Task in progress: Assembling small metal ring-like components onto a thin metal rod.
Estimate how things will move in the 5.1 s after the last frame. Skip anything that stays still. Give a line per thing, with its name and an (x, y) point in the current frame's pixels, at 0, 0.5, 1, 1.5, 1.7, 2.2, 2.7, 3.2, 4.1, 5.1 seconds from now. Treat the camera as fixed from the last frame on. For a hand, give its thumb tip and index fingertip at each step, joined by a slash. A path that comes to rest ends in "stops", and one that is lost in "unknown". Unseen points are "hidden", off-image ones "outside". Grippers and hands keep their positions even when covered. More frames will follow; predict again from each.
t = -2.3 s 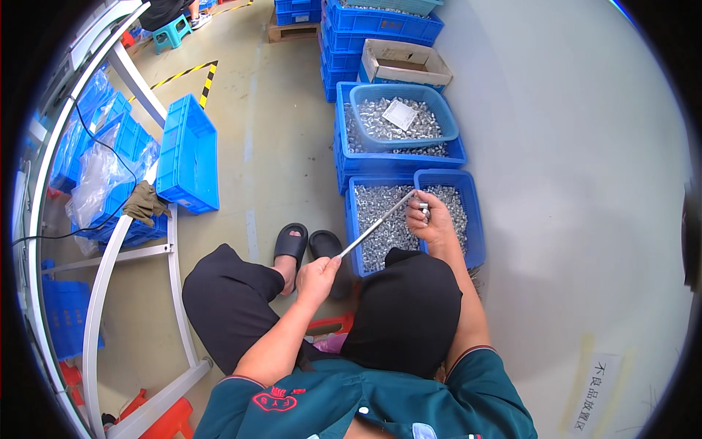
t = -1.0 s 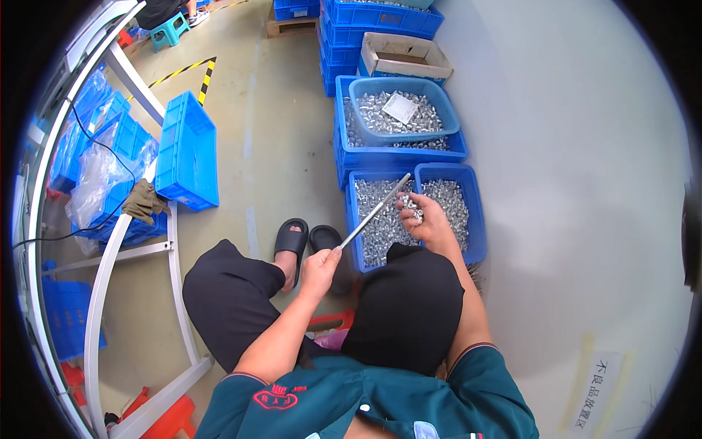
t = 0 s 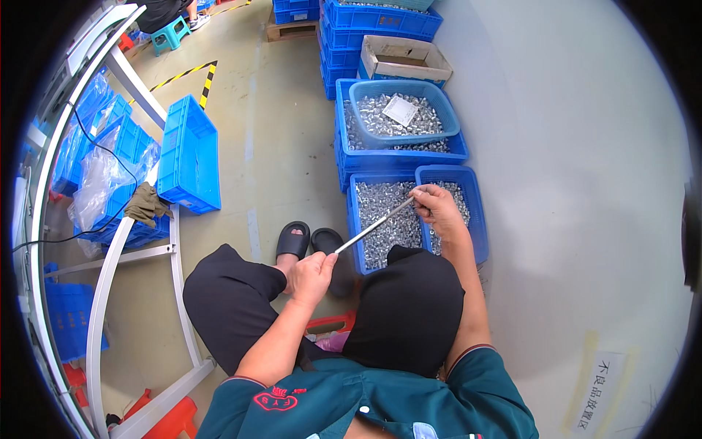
handful of small metal rings: (422, 206) (427, 204) (422, 206) (423, 208) (409, 221) (415, 209) (425, 211) (410, 221) (421, 212) (413, 214)
right hand: (417, 192)/(412, 194) (428, 184)/(412, 186) (423, 185)/(408, 185) (418, 191)/(404, 189) (398, 203)/(388, 200) (414, 193)/(405, 195) (422, 190)/(415, 189) (398, 203)/(388, 202) (417, 189)/(409, 191) (409, 195)/(398, 198)

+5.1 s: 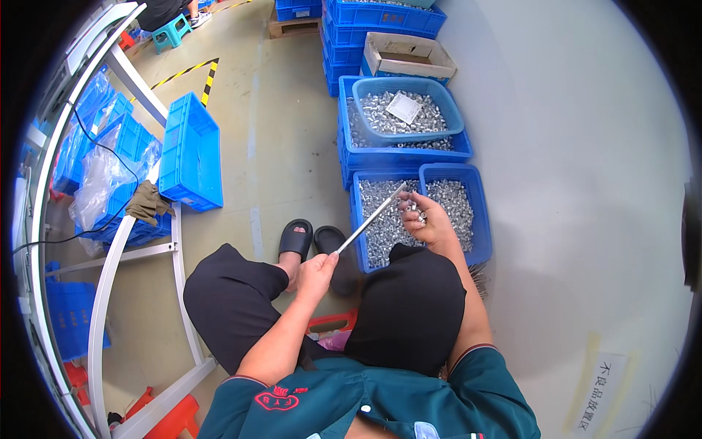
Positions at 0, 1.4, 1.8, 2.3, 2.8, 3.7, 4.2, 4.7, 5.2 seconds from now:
right hand: (412, 193)/(401, 196) (416, 193)/(403, 195) (423, 188)/(416, 190) (404, 200)/(398, 198) (424, 189)/(416, 192) (420, 185)/(410, 187) (412, 193)/(402, 196) (425, 185)/(416, 192) (417, 189)/(406, 190)

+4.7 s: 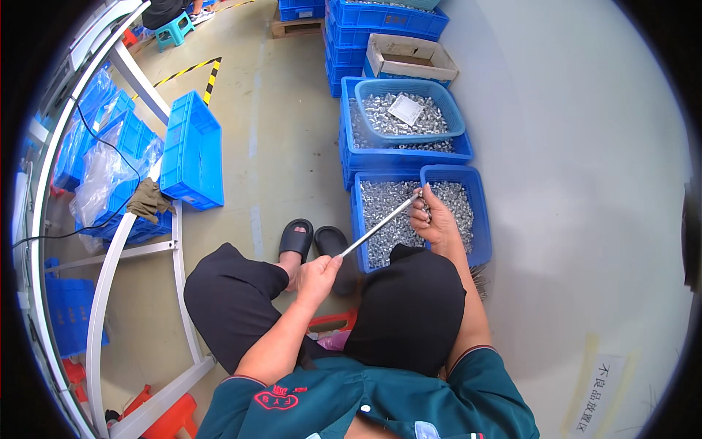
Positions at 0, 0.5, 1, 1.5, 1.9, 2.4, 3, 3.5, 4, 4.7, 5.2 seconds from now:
thin metal rod: (378, 226) (379, 226) (402, 204) (409, 228) (377, 224) (381, 225) (378, 233) (381, 228) (392, 233) (399, 227) (401, 218)
handful of small metal rings: (427, 211) (424, 214) (384, 257) (439, 226) (422, 223) (431, 213) (434, 205) (437, 195) (448, 207) (462, 209) (417, 231)
left hand: (338, 257)/(328, 274) (341, 258)/(331, 275) (366, 232)/(362, 247) (365, 256)/(357, 275) (341, 254)/(337, 275) (339, 257)/(336, 277) (336, 272)/(333, 291) (338, 269)/(336, 288) (347, 271)/(340, 288) (352, 267)/(344, 282) (356, 260)/(352, 279)
right hand: (427, 187)/(418, 193) (419, 190)/(408, 191) (374, 247)/(368, 251) (441, 204)/(428, 203) (419, 209)/(409, 206) (423, 193)/(417, 197) (429, 201)/(419, 187) (432, 177)/(425, 182) (436, 178)/(431, 192) (455, 181)/(439, 181) (401, 227)/(395, 224)

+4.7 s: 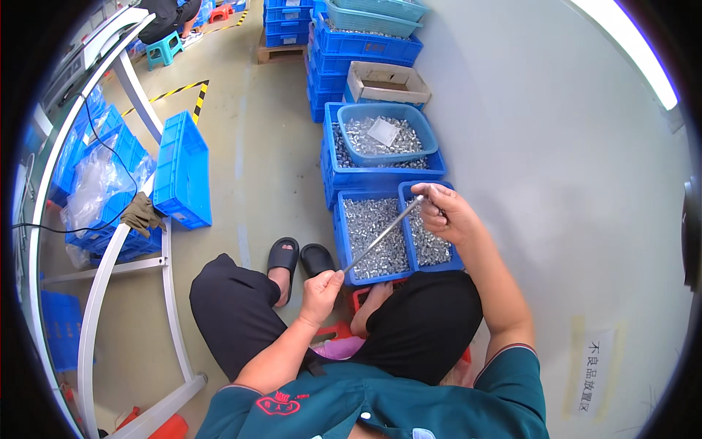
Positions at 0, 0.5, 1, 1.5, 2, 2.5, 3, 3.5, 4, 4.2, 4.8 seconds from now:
thin metal rod: (383, 235) (384, 226) (378, 231) (379, 236) (377, 235) (375, 219) (364, 217) (373, 229) (370, 228) (374, 231) (368, 207)
handful of small metal rings: (439, 212) (399, 236) (430, 209) (428, 210) (430, 207) (396, 233) (402, 212) (418, 201) (416, 201) (419, 204) (393, 226)
left hand: (342, 274)/(334, 289) (345, 266)/(342, 285) (338, 271)/(332, 288) (335, 277)/(330, 293) (335, 274)/(326, 288) (338, 262)/(335, 281) (330, 263)/(329, 283) (333, 270)/(325, 288) (332, 268)/(325, 285) (337, 268)/(332, 286) (338, 255)/(339, 277)
right hand: (431, 188)/(417, 190) (385, 232)/(379, 231) (424, 194)/(413, 196) (425, 189)/(413, 194) (418, 187)/(410, 195) (378, 219)/(367, 220) (395, 200)/(383, 203) (413, 174)/(403, 184) (405, 179)/(400, 185) (403, 184)/(398, 188) (383, 216)/(378, 222)

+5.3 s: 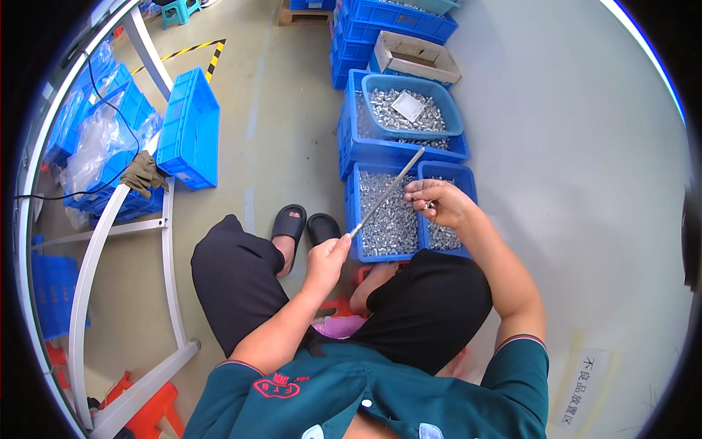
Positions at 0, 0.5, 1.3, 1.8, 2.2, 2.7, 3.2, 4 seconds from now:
thin metal rod: (386, 193) (394, 206) (394, 201) (384, 190) (387, 198) (388, 209) (395, 193) (394, 206)
handful of small metal rings: (428, 203) (444, 183) (425, 204) (411, 208) (436, 184) (446, 187) (396, 231) (446, 183)
right hand: (417, 192)/(410, 189) (443, 161)/(434, 165) (413, 182)/(406, 184) (404, 193)/(392, 195) (435, 167)/(426, 172) (438, 162)/(430, 171) (377, 223)/(368, 225) (447, 159)/(436, 166)

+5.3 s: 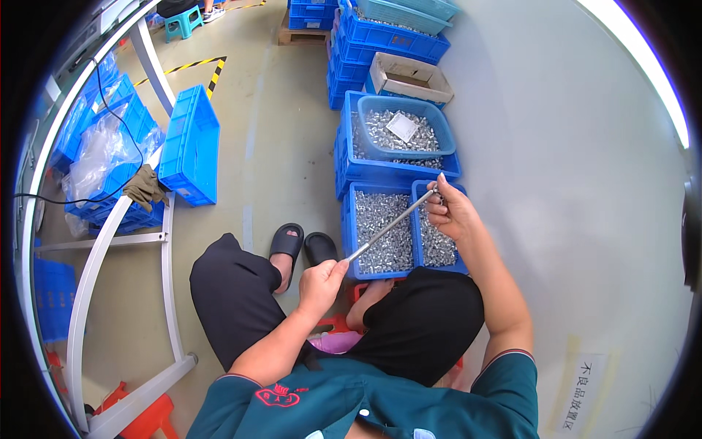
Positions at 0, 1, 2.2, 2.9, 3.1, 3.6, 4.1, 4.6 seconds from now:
handful of small metal rings: (441, 201) (406, 241) (436, 201) (403, 242) (407, 242) (443, 200) (440, 207) (441, 207)
right hand: (441, 175)/(432, 188) (386, 226)/(376, 228) (434, 182)/(424, 183) (384, 231)/(378, 235) (386, 229)/(383, 234) (443, 179)/(431, 183) (429, 190)/(425, 191) (427, 191)/(428, 193)

